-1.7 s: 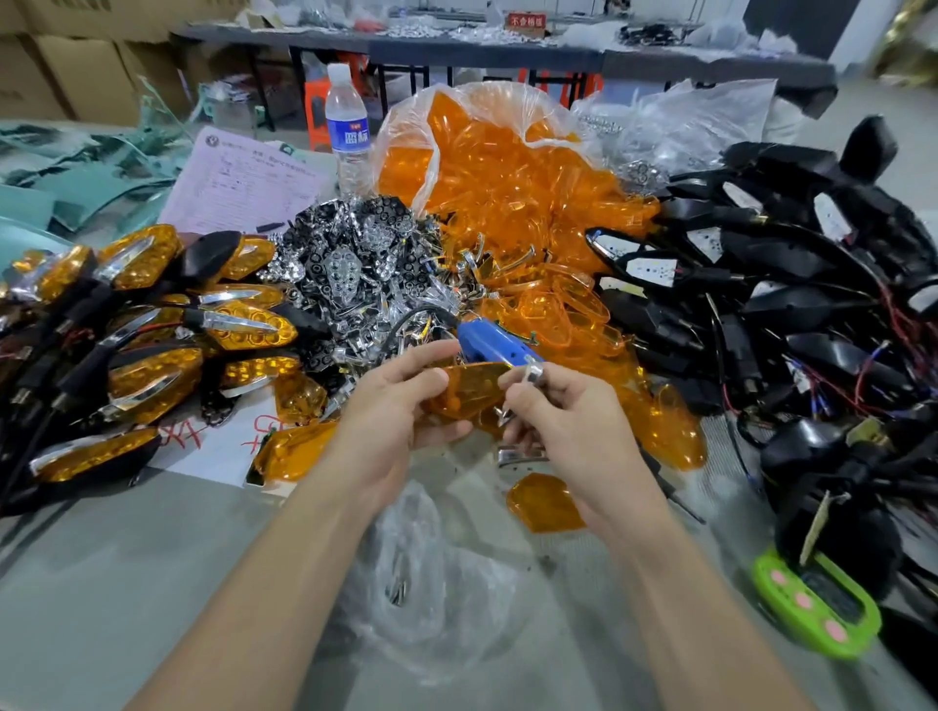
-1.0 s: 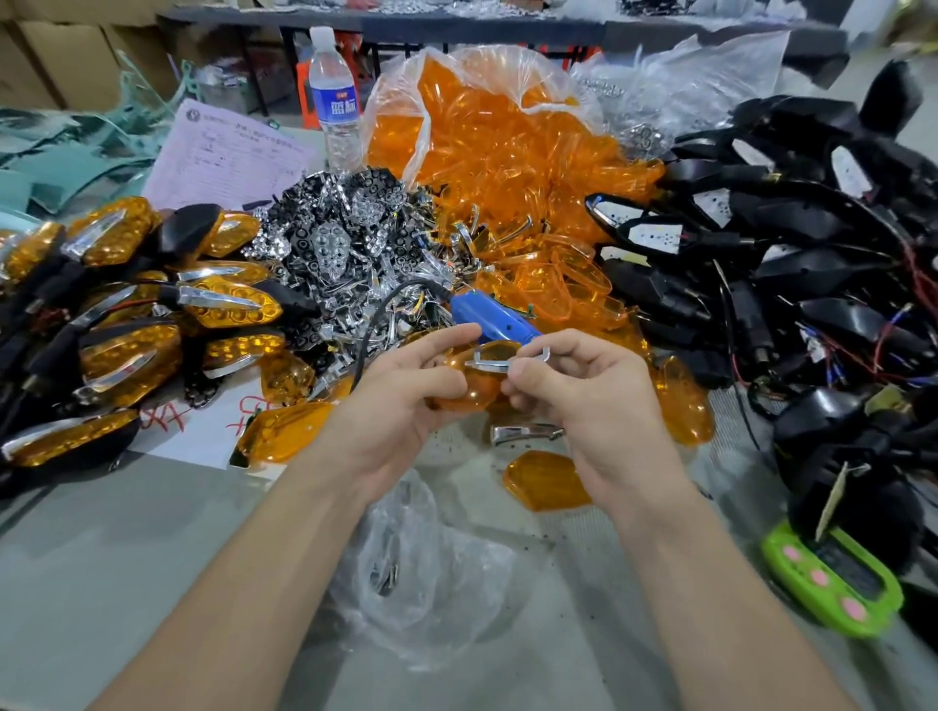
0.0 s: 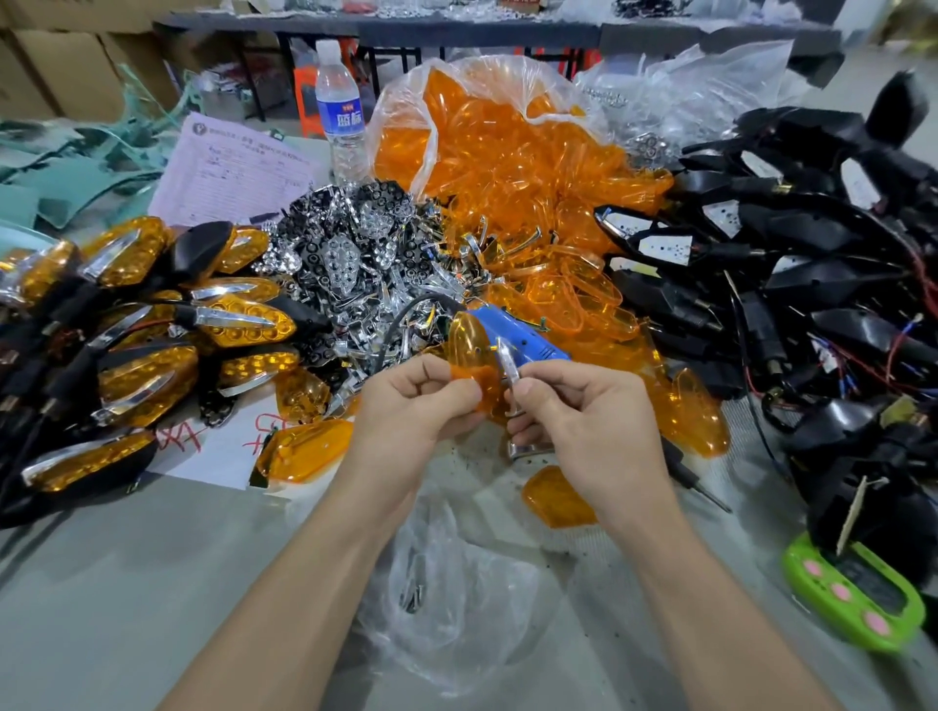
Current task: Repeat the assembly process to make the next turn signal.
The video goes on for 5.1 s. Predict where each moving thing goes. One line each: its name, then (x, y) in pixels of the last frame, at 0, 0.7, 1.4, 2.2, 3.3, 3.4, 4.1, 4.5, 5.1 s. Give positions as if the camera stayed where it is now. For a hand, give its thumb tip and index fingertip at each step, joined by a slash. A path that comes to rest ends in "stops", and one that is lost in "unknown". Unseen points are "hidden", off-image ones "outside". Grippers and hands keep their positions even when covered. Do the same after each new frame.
amber lens cover: (475, 364) (479, 391) (476, 395) (477, 360) (465, 361) (464, 363) (514, 389) (580, 532) (550, 497)
chrome trim strip: (507, 367) (500, 386) (495, 401) (486, 384) (490, 377) (488, 379) (507, 405) (582, 547) hidden
black signal housing with LED board and cable: (871, 520) (871, 520) (871, 520) (871, 520) (871, 520) (871, 520) (871, 520) (871, 520) (826, 459)
left hand: (486, 391)/(473, 395) (474, 389)/(496, 361) (488, 380)/(494, 380) (472, 371)/(459, 359) (462, 368)/(447, 344) (461, 367)/(443, 347) (479, 376)/(466, 340) (507, 384)/(534, 364) (611, 453)/(644, 454)
right hand: (520, 383)/(507, 379) (514, 398)/(503, 402) (502, 409)/(493, 407) (495, 389)/(496, 375) (527, 375)/(520, 364) (518, 379)/(508, 360) (519, 437)/(530, 414) (620, 563)/(606, 551) (796, 486)/(725, 412)

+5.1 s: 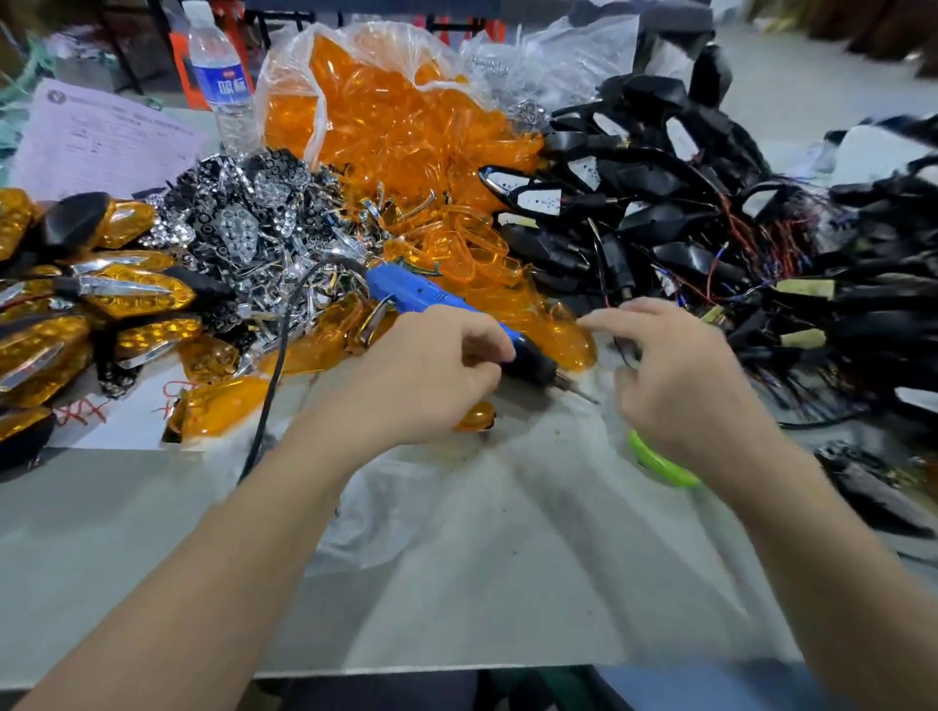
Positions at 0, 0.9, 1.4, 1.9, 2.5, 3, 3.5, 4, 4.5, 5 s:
black signal housing with LED board and cable: (656, 353) (593, 276) (394, 228) (373, 309) (381, 318) (383, 312) (376, 308) (382, 309) (384, 317) (367, 312)
left hand: (491, 367)/(515, 362) (571, 250)/(589, 244) (383, 201)/(398, 188) (357, 280)/(399, 281) (373, 293)/(408, 274) (372, 290)/(386, 263) (363, 297)/(377, 261) (366, 290)/(389, 259) (373, 305)/(392, 271) (359, 297)/(381, 284)
right hand: (631, 375)/(580, 325) (619, 291)/(611, 270) (419, 249)/(437, 245) (376, 306)/(378, 265) (368, 316)/(382, 305) (404, 310)/(401, 307) (372, 319)/(369, 307) (403, 307)/(395, 314) (391, 318)/(383, 299) (393, 322)/(385, 321)

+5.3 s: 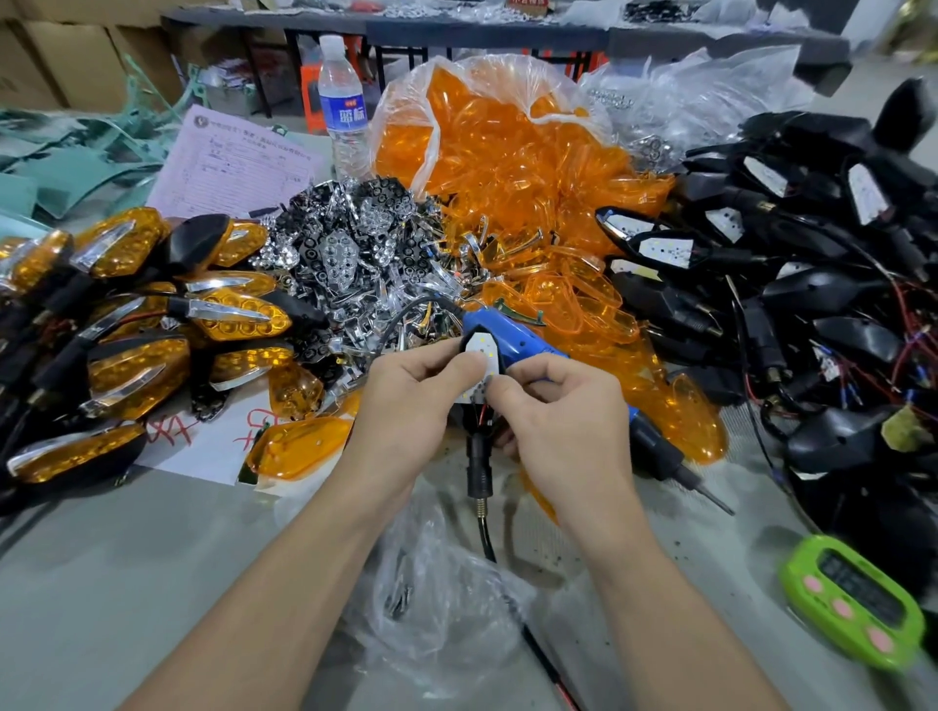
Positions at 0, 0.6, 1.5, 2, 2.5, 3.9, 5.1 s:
black signal housing with LED board and cable: (478, 378) (486, 388) (443, 361) (361, 340) (368, 340) (442, 367) (464, 372)
chrome LED reflector: (339, 258) (339, 258) (339, 258) (339, 258) (345, 285) (448, 357) (461, 360)
left hand: (485, 358)/(501, 348) (493, 364)/(514, 351) (451, 350)/(472, 344) (360, 326)/(378, 320) (365, 323)/(383, 313) (439, 337)/(465, 325) (464, 340)/(491, 330)
right hand: (489, 378)/(494, 394) (496, 350)/(494, 382) (471, 307)/(465, 328) (356, 264)/(343, 232) (371, 275)/(365, 265) (471, 372)/(472, 397) (464, 373)/(460, 377)

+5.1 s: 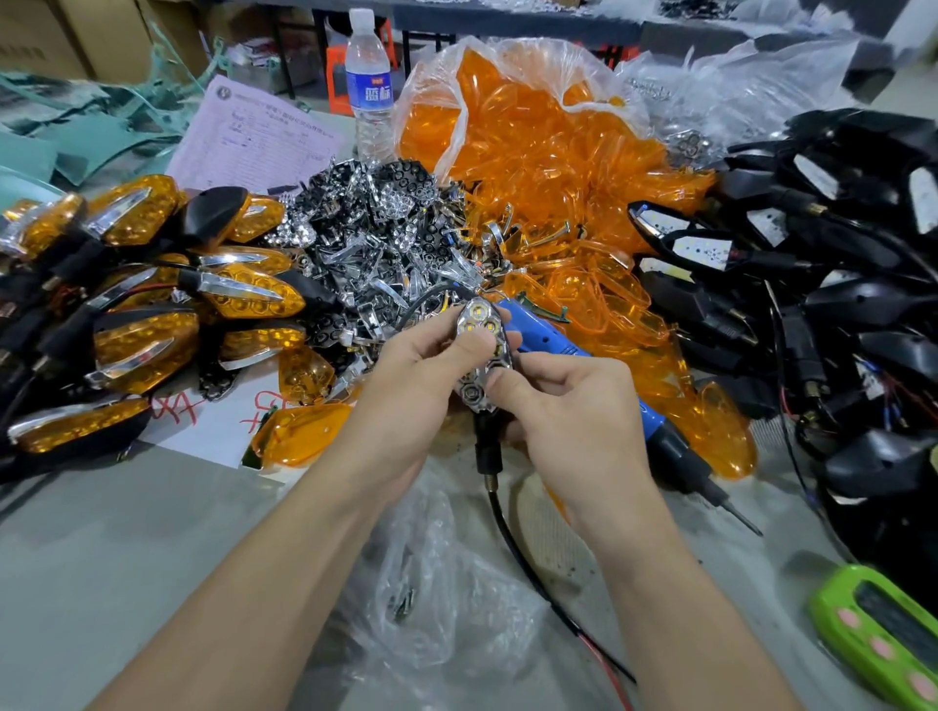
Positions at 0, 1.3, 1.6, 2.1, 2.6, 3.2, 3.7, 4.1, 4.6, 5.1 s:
amber lens cover: (582, 513) (582, 513) (586, 519) (504, 451) (559, 440) (550, 492) (539, 485) (522, 358) (513, 377) (531, 377)
chrome trim strip: hidden (591, 543) hidden hidden hidden (557, 493) (550, 488) (539, 363) (526, 382) (549, 386)
black signal housing with LED board and cable: (482, 367) (456, 372) (458, 376) (444, 366) (448, 365) (454, 363) (454, 368) (484, 384) (504, 399) (515, 403)
chrome LED reflector: (481, 353) (456, 364) (458, 369) (444, 361) (449, 361) (453, 357) (454, 364) (483, 376) hidden hidden
left hand: (485, 332)/(514, 324) (457, 348)/(472, 343) (459, 352)/(479, 348) (446, 339)/(475, 340) (456, 335)/(476, 332) (460, 335)/(474, 329) (465, 336)/(462, 325) (498, 351)/(510, 317) (477, 348)/(517, 324) (518, 367)/(526, 324)
right hand: (483, 368)/(477, 371) (536, 434)/(566, 432) (552, 509)/(546, 484) (473, 493)/(468, 365) (561, 436)/(543, 418) (536, 518)/(541, 464) (558, 497)/(543, 461) (489, 389)/(517, 349) (486, 400)/(508, 350) (513, 399)/(524, 380)

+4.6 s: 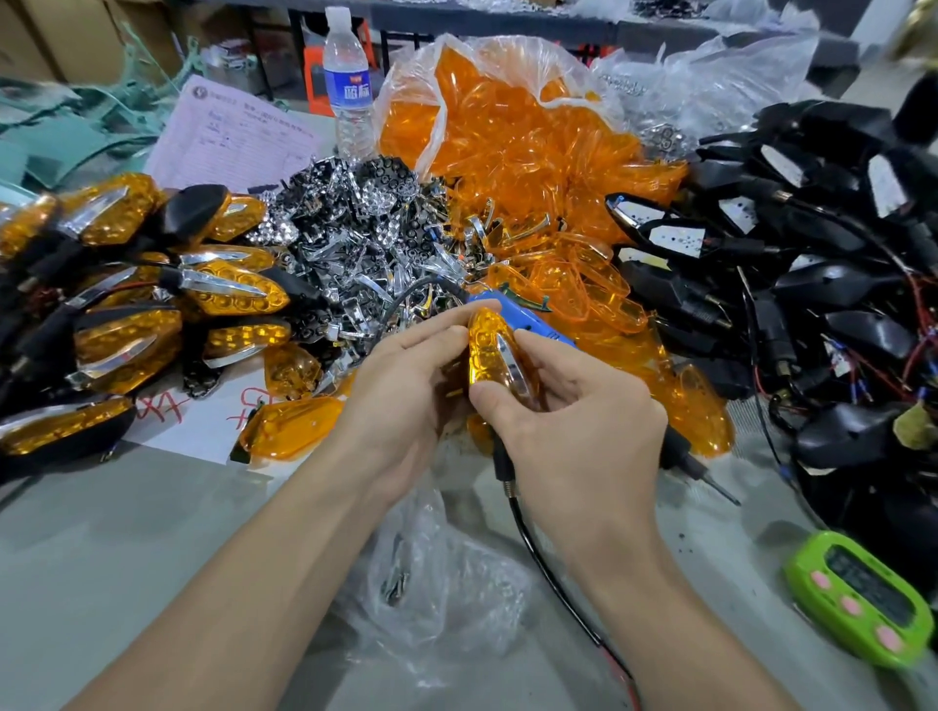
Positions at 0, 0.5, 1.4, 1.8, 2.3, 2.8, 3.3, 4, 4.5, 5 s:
amber lens cover: (498, 361) (515, 360) (510, 365) (488, 361) (480, 367) (477, 369) (466, 386) (484, 370) (486, 375) (491, 380)
chrome trim strip: (511, 365) (533, 367) (527, 375) (496, 353) (491, 359) (487, 363) (457, 391) (480, 361) (482, 372) (483, 379)
black signal housing with LED board and cable: (491, 384) (502, 386) (492, 385) (490, 389) (478, 396) (470, 397) (459, 414) (480, 399) (479, 408) (476, 409)
left hand: (463, 336)/(501, 311) (503, 351)/(510, 309) (487, 355)/(496, 316) (472, 340)/(487, 320) (464, 334)/(481, 336) (462, 331)/(488, 319) (456, 356)/(482, 338) (465, 356)/(503, 322) (463, 365)/(504, 333) (472, 355)/(507, 340)
right hand: (473, 384)/(493, 334) (499, 382)/(510, 363) (482, 381)/(488, 380) (494, 378)/(493, 357) (507, 387)/(508, 347) (493, 392)/(471, 330) (457, 422)/(448, 358) (466, 386)/(457, 333) (460, 410)/(451, 346) (454, 423)/(476, 312)

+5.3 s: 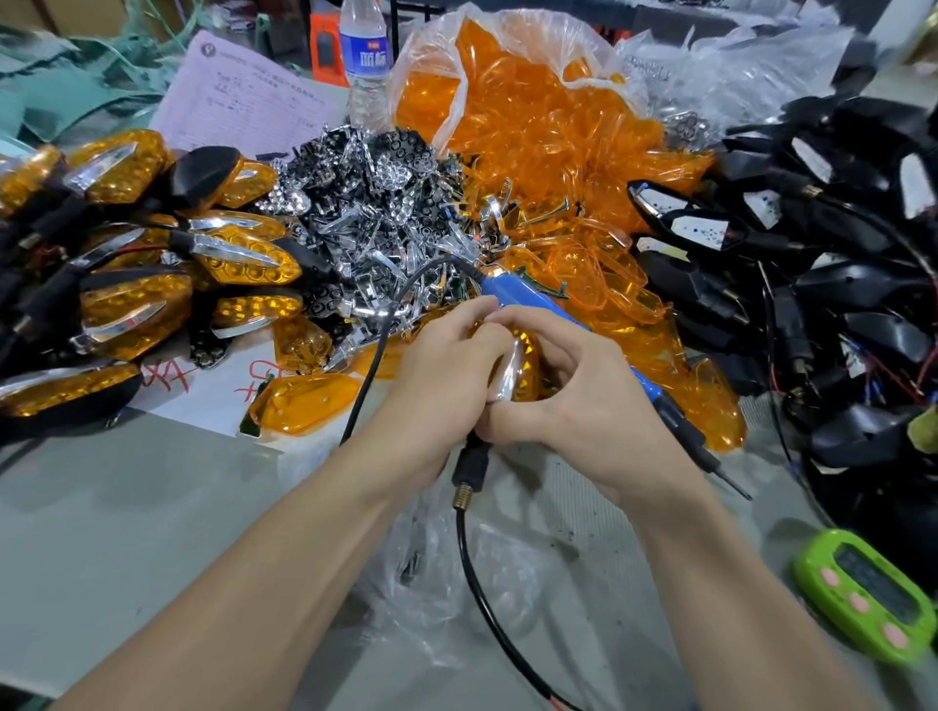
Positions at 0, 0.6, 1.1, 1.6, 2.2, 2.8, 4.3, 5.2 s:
amber lens cover: (513, 367) (523, 357) (532, 355) (551, 357) (676, 305) (546, 368) (551, 362) (550, 370)
chrome trim strip: (507, 372) (529, 355) (536, 370) (553, 379) (656, 298) (541, 350) (550, 349) (534, 364)
black signal housing with LED board and cable: (492, 396) (508, 390) (517, 378) (534, 358) (669, 284) (552, 338) (554, 334) (553, 345)
left hand: (503, 341)/(519, 304) (542, 400)/(571, 322) (544, 419)/(538, 270) (568, 416)/(516, 214) (571, 343)/(555, 337) (561, 344)/(570, 288) (597, 337)/(594, 297) (546, 326)/(582, 307)
right hand: (486, 425)/(479, 320) (494, 445)/(497, 335) (529, 355)/(501, 319) (545, 369)/(541, 315) (678, 325)/(704, 298) (518, 396)/(539, 298) (517, 381)/(535, 300) (513, 398)/(552, 286)

